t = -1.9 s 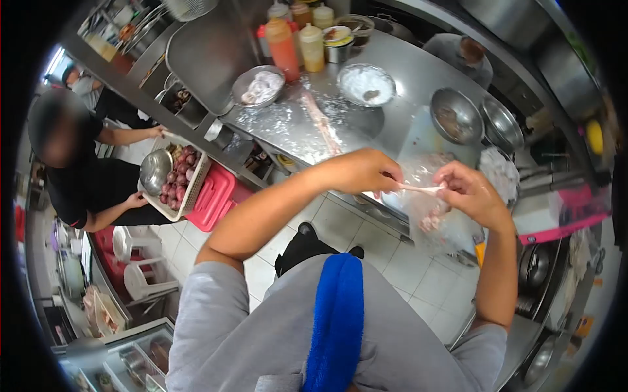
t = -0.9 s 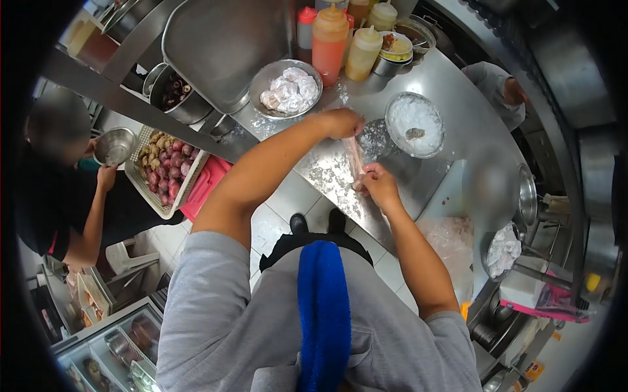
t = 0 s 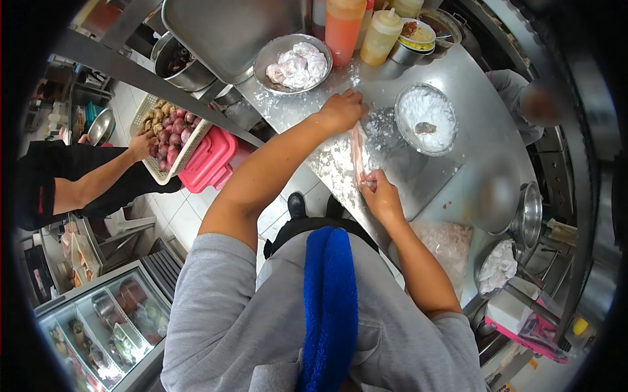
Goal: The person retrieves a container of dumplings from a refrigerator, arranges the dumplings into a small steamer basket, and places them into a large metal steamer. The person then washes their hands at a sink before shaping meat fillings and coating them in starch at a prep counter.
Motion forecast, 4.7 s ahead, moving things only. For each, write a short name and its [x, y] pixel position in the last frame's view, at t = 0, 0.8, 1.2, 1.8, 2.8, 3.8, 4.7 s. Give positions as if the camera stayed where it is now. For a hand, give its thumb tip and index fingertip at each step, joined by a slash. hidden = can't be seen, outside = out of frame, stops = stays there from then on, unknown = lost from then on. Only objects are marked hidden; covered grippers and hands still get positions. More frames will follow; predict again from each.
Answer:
thin pink meat strip: [359, 152] [355, 137] stops
small brown lump of filling: [425, 128] [425, 128] [421, 131] [423, 130] [362, 147] stops
left hand: [355, 118]/[358, 117] [360, 177]/[361, 173] [339, 178]/[341, 171] [321, 186]/[321, 180] [349, 157]/[353, 147] stops
right hand: [362, 185]/[370, 181] [442, 132]/[444, 128] [428, 134]/[424, 123] [422, 135]/[424, 131] [366, 151]/[360, 139] [412, 122]/[412, 117] [354, 97]/[352, 94]

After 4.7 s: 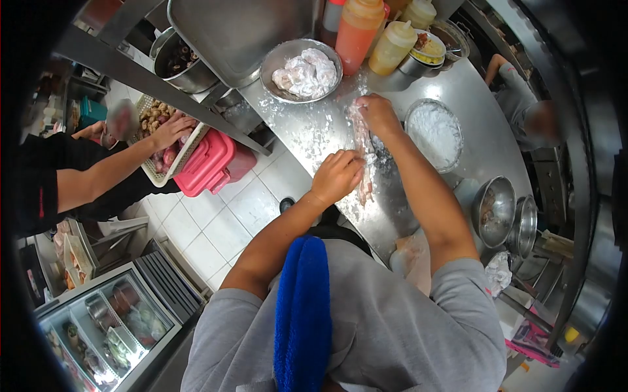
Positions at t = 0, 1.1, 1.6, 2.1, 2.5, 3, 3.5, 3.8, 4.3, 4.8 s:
thin pink meat strip: [364, 147] [365, 149] [365, 147] [366, 147] [368, 146] [367, 136] [367, 136] [365, 135] [363, 133] [363, 127]
left hand: [361, 170]/[362, 164] [361, 171]/[363, 164] [359, 169]/[364, 162] [359, 169]/[367, 163] [361, 168]/[369, 162] [361, 164]/[366, 159] [360, 163]/[363, 155] [360, 164]/[363, 156] [360, 163]/[362, 155] [365, 167]/[373, 152]
right hand: [362, 108]/[360, 104] [366, 104]/[361, 100] [374, 201]/[373, 193] [371, 199]/[374, 196] [380, 193]/[382, 190] [377, 142]/[378, 138] [376, 152]/[381, 143] [376, 164]/[377, 157] [374, 146]/[376, 140] [369, 138]/[370, 134]

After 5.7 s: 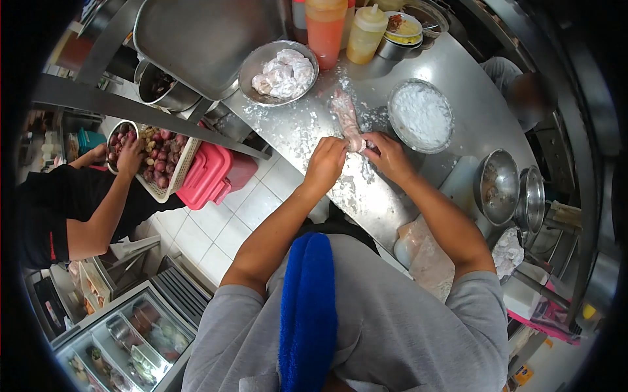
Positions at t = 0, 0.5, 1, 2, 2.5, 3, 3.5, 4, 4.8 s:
thin pink meat strip: [350, 127] [348, 125] [348, 120] [346, 132] [348, 142] stops
left hand: [345, 151]/[346, 144] [342, 153]/[346, 138] [351, 152]/[355, 136] [338, 157]/[339, 151] [340, 180]/[348, 164] [346, 172]/[354, 158] [350, 163]/[354, 151] [340, 170]/[349, 149] [345, 167]/[354, 152]
right hand: [365, 152]/[366, 137] [364, 152]/[365, 139] [364, 150]/[366, 133] [355, 162]/[353, 149] [360, 174]/[358, 159] [362, 176]/[360, 158] [359, 171]/[356, 155] [363, 164]/[362, 147] [416, 134]/[417, 130]

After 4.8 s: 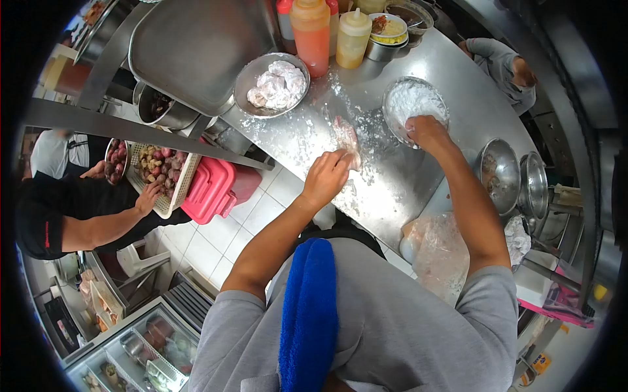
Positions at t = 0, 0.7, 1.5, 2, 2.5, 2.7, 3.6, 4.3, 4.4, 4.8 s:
left hand: [344, 171]/[351, 156] [345, 173]/[352, 158] [343, 161]/[343, 141] [340, 165]/[342, 157] [341, 164]/[340, 152] [348, 167]/[350, 149] [351, 151]/[347, 135] [343, 154]/[343, 134] [342, 152]/[343, 133] [340, 142]/[338, 128]
right hand: [411, 132]/[412, 128] [352, 142]/[351, 142] [359, 167]/[357, 152] [360, 165]/[358, 150] [361, 163]/[358, 147] [361, 157]/[358, 140] [363, 156]/[356, 138] [355, 146]/[350, 129] [355, 139]/[350, 124] [355, 146]/[347, 126]

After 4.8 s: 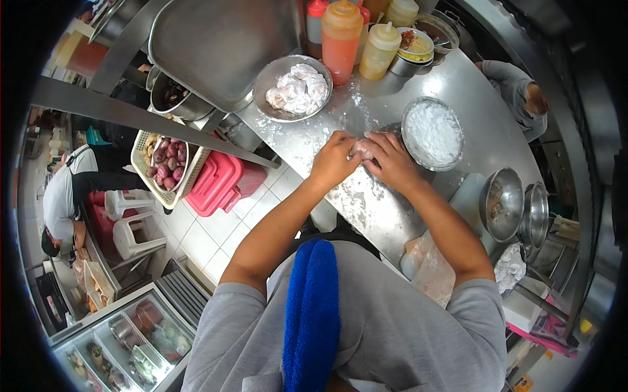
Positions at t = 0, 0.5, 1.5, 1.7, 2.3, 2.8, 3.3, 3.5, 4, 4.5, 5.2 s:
thin pink meat strip: [361, 149] [355, 139] [310, 160] [312, 163] [310, 164] [315, 161] [337, 160] [387, 149] [409, 143] [424, 140] [430, 135]
left hand: [357, 155]/[356, 140] [332, 142]/[331, 136] [288, 139]/[315, 145] [287, 141]/[313, 149] [280, 145]/[315, 147] [290, 140]/[315, 149] [332, 130]/[340, 143] [408, 134]/[401, 127] [423, 147]/[436, 131] [331, 145]/[333, 134] [334, 157]/[333, 148]
right hand: [370, 161]/[365, 141] [357, 147]/[360, 132] [316, 189]/[314, 162] [318, 186]/[314, 160] [315, 183]/[312, 159] [319, 185]/[318, 159] [405, 117]/[409, 105] [450, 128]/[455, 117] [454, 133]/[452, 127] [440, 134]/[438, 129] [425, 142]/[424, 125]

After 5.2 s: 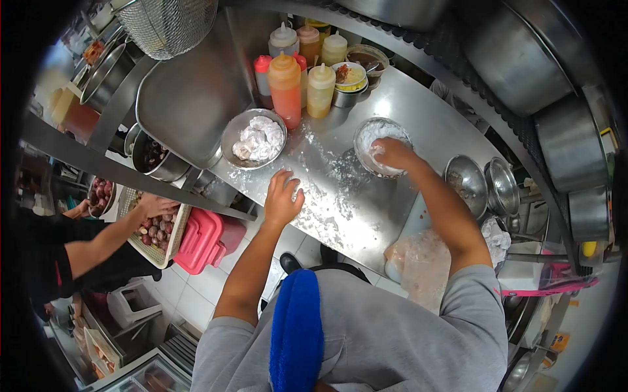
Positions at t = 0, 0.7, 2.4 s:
right hand: [376, 158]/[372, 144] [382, 142]/[379, 134] [373, 164]/[375, 150]

